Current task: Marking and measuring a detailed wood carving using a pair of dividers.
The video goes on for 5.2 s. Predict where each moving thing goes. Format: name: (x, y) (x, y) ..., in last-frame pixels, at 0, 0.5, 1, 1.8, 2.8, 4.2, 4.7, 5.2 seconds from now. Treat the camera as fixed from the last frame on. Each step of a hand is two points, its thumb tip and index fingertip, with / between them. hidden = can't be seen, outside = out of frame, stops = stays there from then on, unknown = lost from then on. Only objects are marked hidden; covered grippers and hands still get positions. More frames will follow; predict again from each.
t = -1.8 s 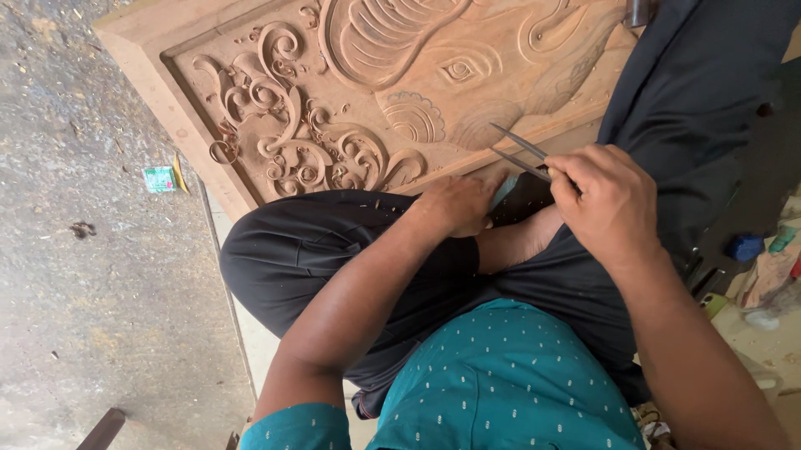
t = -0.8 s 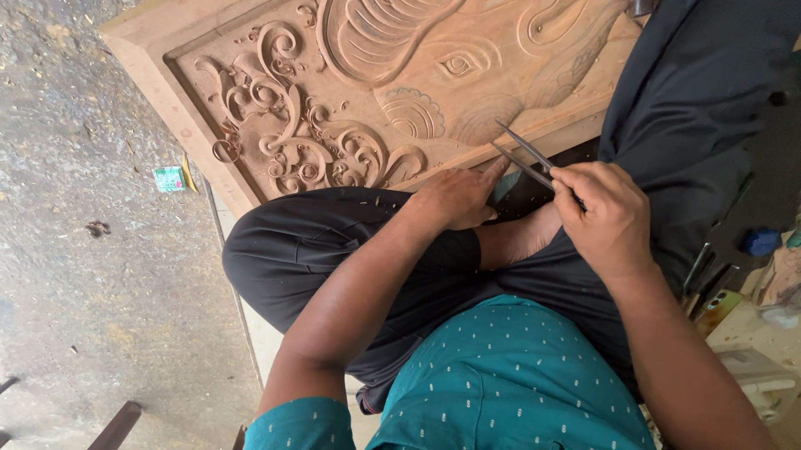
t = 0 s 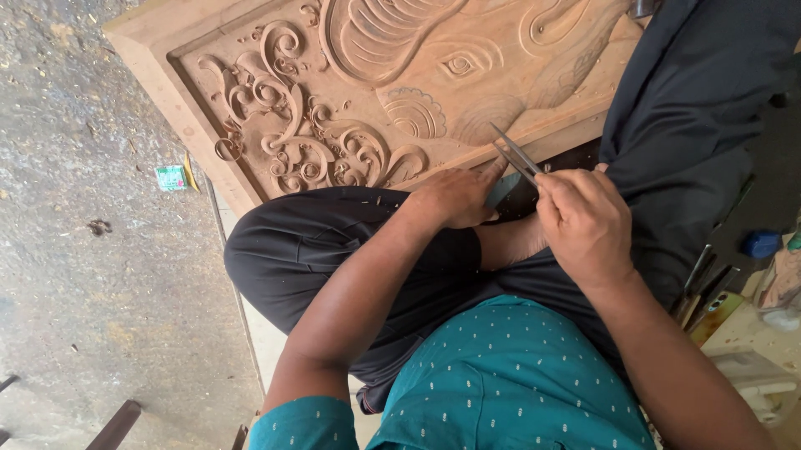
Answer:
metal dividers: (526, 165) (516, 155) (514, 149) (543, 151) (551, 175) (551, 179) (557, 179) (562, 177)
right hand: (543, 188)/(540, 177) (537, 176)/(534, 165) (536, 160)/(533, 152) (558, 152)/(555, 144) (568, 174)/(568, 163) (569, 178)/(570, 169) (575, 178)/(575, 169) (579, 180)/(577, 172)

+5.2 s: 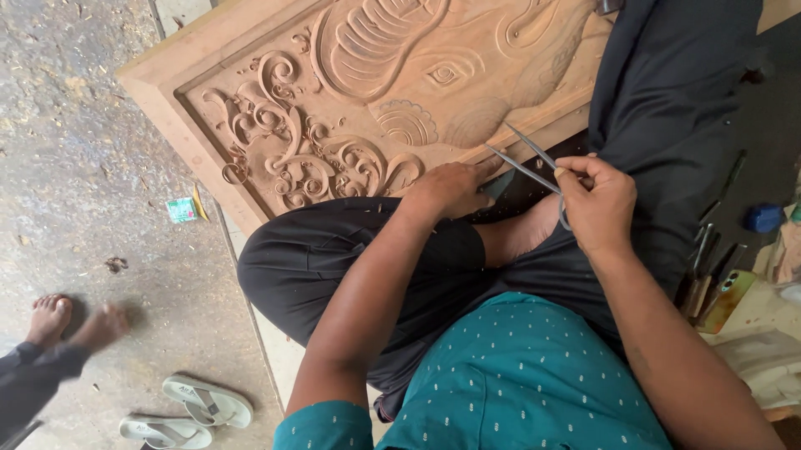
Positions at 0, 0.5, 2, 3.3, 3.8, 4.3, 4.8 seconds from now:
metal dividers: (544, 170) (520, 142) (498, 143) stops
left hand: (487, 204)/(500, 155) (545, 196)/(533, 169) (537, 180)/(528, 178) (530, 171)/(538, 167) stops
right hand: (560, 171)/(558, 164) (537, 150)/(535, 139) (517, 145)/(513, 139) (513, 138)/(507, 130) (517, 137)/(509, 127) (515, 138)/(508, 128) (510, 136)/(507, 128)

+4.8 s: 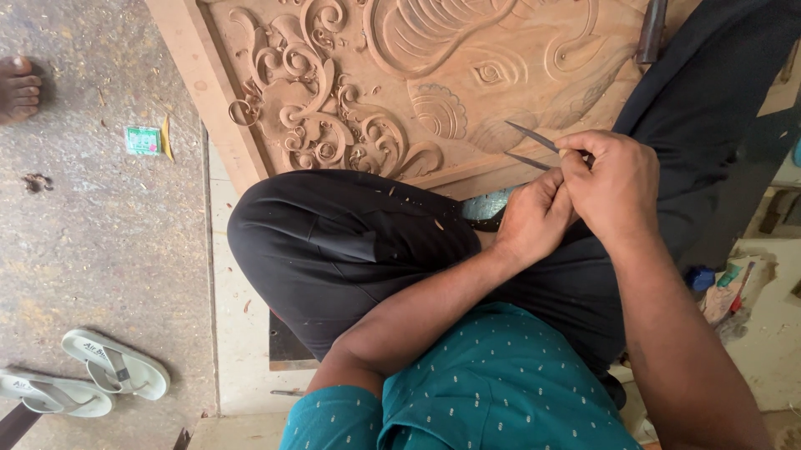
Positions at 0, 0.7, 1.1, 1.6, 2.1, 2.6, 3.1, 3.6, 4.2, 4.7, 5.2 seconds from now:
metal dividers: (548, 150) (548, 149) (549, 147) (550, 148) (547, 146) (505, 163) (494, 161) (526, 149) (536, 149) (554, 147) (552, 155)
left hand: (572, 182)/(577, 185) (578, 185)/(576, 179) (576, 186)/(574, 177) (582, 196)/(566, 183) (565, 196)/(561, 177) (511, 229)/(513, 223) (529, 239)/(522, 229) (529, 237)/(520, 230) (517, 236)/(520, 227) (526, 235)/(525, 217) (579, 211)/(567, 190)
right hand: (567, 149)/(564, 140) (568, 148)/(563, 140) (569, 148)/(562, 140) (573, 143)/(563, 140) (565, 143)/(562, 136) (535, 181)/(526, 169) (519, 183)/(521, 178) (546, 154)/(549, 151) (552, 153)/(554, 144) (570, 148)/(572, 139) (571, 156)/(570, 148)

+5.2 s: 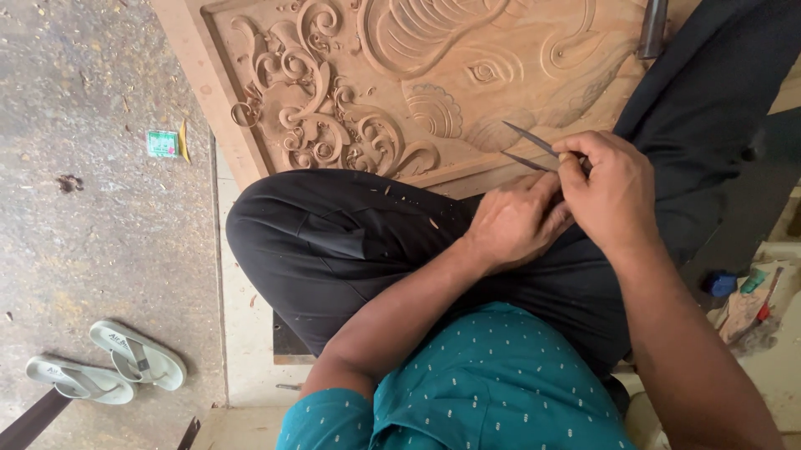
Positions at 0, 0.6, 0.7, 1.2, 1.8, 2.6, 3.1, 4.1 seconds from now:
left hand: (573, 208)/(561, 187) (569, 196)/(556, 188) (567, 195)/(556, 189) (565, 192)/(559, 184) (563, 189)/(560, 179) stops

